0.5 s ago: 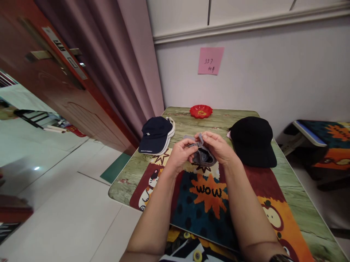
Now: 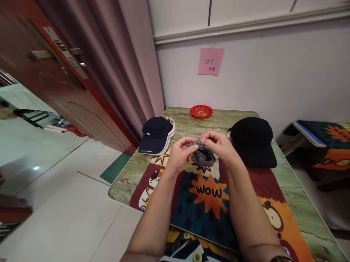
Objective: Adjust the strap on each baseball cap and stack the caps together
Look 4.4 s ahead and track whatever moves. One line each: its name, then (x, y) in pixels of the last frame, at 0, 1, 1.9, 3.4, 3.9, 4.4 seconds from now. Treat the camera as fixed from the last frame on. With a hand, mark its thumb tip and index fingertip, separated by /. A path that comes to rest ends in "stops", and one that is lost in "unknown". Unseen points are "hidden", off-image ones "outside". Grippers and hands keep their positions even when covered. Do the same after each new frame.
left hand: (200, 146)/(196, 142) (202, 149)/(201, 144) (199, 146)/(194, 142) (195, 142)/(189, 145) (195, 143)/(189, 147) (194, 147)/(193, 148)
right hand: (201, 140)/(203, 143) (205, 145)/(207, 146) (196, 151)/(193, 139) (195, 149)/(192, 142) (195, 149)/(192, 145) (203, 143)/(207, 151)

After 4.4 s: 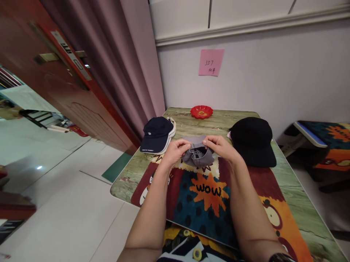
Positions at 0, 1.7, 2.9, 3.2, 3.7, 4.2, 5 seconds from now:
gray baseball cap with Always lettering: (198, 152) (195, 156) (253, 130) (255, 132) (254, 131) (254, 135) (254, 135)
left hand: (193, 145)/(192, 147) (165, 138)/(184, 135) (198, 157)/(198, 157) (197, 156)/(198, 157) (197, 157)/(198, 157) (197, 160)/(198, 160) (173, 134)/(171, 131)
right hand: (202, 142)/(207, 150) (212, 128)/(204, 129) (267, 148)/(272, 146) (272, 149)/(273, 146) (246, 148)/(282, 143) (236, 144)/(267, 138) (199, 140)/(199, 141)

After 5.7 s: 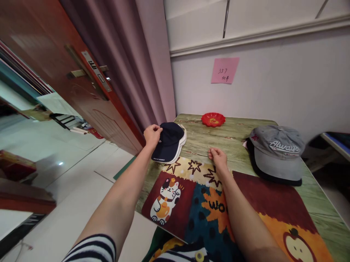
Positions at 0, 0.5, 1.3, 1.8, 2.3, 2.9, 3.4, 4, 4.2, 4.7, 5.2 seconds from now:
navy baseball cap with small white logo: (168, 140) (190, 139) (207, 145) (207, 166) (210, 165) (213, 167) (208, 170) (206, 165) (207, 166) stops
left hand: (161, 129)/(161, 129) (180, 130)/(179, 131) (193, 141)/(191, 126) (199, 156)/(199, 146) (201, 157)/(201, 145) (203, 153)/(205, 147) (202, 153)/(204, 150) (194, 151)/(191, 147) (197, 152)/(193, 148) (200, 153)/(196, 148) (200, 153)/(196, 148)
right hand: (210, 148)/(210, 150) (215, 138)/(203, 137) (222, 150)/(224, 141) (215, 159)/(214, 160) (212, 149)/(211, 149) (208, 149)/(209, 150) (203, 150)/(203, 153) (215, 146)/(214, 150) (209, 147)/(209, 153) (207, 148)/(210, 157) (209, 147)/(212, 156)

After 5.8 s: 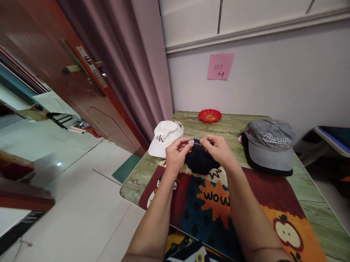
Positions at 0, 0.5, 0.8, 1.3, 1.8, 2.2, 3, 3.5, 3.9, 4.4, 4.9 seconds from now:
left hand: (194, 144)/(191, 140) (195, 146)/(193, 141) (196, 148)/(195, 143) (197, 151)/(196, 145) (195, 149)/(194, 145) (196, 150)/(195, 146) (191, 146)/(187, 146) (192, 150)/(188, 145) (191, 152)/(193, 149) (194, 151)/(194, 147) (190, 150)/(190, 151)
right hand: (201, 141)/(203, 148) (202, 142)/(205, 149) (203, 144)/(205, 150) (205, 147)/(205, 152) (202, 144)/(203, 147) (201, 145)/(202, 148) (200, 150)/(200, 151) (198, 148)/(199, 153) (199, 148)/(201, 152) (197, 148)/(199, 152) (199, 145)/(197, 148)

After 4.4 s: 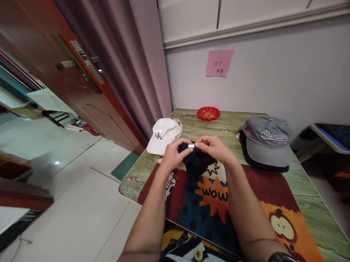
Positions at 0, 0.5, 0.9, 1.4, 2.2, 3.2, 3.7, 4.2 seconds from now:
navy baseball cap with small white logo: (197, 159) (195, 158) (194, 157) (191, 157) (191, 151) (205, 114) (282, 117) (265, 136)
left hand: (192, 148)/(192, 144) (188, 147)/(189, 148) (184, 145)/(186, 144) (175, 159)/(179, 155) (150, 138)/(172, 128) (187, 130)/(189, 127) (201, 155)/(199, 156) (200, 156)/(199, 156)
right hand: (195, 144)/(198, 149) (198, 142)/(195, 145) (210, 147)/(203, 145) (211, 160)/(204, 155) (208, 134)/(207, 133) (230, 132)/(227, 124) (298, 140)/(300, 138) unknown

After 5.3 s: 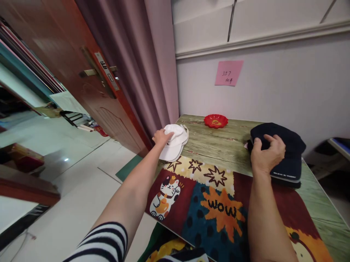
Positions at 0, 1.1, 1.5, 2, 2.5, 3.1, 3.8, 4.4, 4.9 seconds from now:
white baseball cap with CK logo: (173, 141) (210, 162) (210, 150) (209, 162) (204, 161) (207, 164) (206, 165) stops
left hand: (171, 133)/(167, 131) (187, 139)/(192, 145) (198, 143)/(197, 139) (203, 152)/(201, 152) (198, 152)/(196, 151) (201, 156)/(200, 149) (197, 154)/(198, 151) (200, 154)/(199, 149) (200, 154)/(196, 151)
right hand: (258, 140)/(265, 136) (229, 136)/(217, 135) (228, 147)/(228, 142) (213, 159)/(211, 159) (216, 169)/(214, 163) (215, 145)/(214, 147) (210, 150)/(212, 157) (209, 152)/(209, 158) (204, 152)/(204, 155)

